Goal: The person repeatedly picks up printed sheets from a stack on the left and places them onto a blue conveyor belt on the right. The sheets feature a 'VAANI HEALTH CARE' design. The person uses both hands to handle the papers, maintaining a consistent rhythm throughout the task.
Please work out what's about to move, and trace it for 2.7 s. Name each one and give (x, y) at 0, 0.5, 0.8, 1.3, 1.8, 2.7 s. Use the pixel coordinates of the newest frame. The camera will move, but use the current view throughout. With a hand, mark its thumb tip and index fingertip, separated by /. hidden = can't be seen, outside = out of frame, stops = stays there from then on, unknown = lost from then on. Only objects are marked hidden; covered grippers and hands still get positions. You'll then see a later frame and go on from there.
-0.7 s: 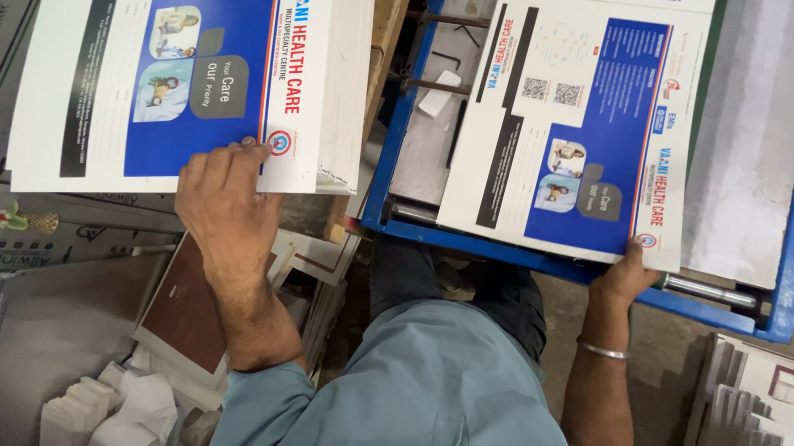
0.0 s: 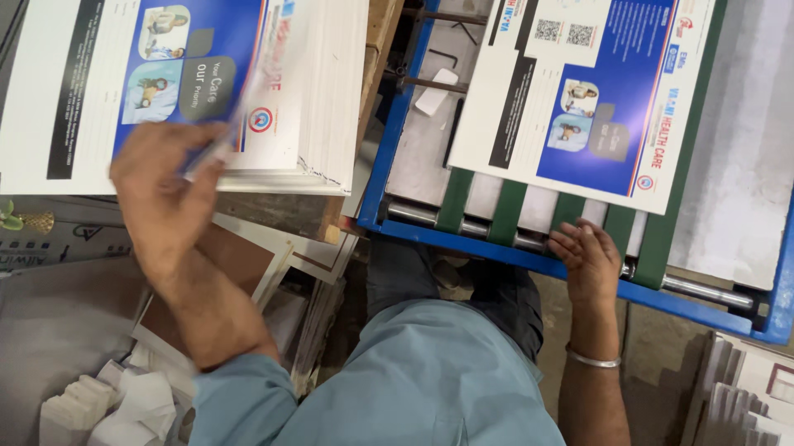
printed Vaani Health Care sheet: (143, 74) (349, 108) (493, 101) (588, 124) (566, 161) (583, 101)
printed Vaani Health Care sheet: (275, 124) (275, 124) (275, 124) (163, 87) (171, 75) (164, 89)
left hand: (232, 159)/(223, 126) (470, 277)/(469, 217) (346, 215)/(321, 163) (282, 171)/(265, 143) (273, 174)/(262, 145) (277, 177)/(264, 145)
right hand: (587, 228)/(578, 220) (502, 197)/(499, 174) (602, 196)/(618, 178) (651, 238)/(669, 236) (622, 286)/(635, 275) (611, 232)/(604, 228)

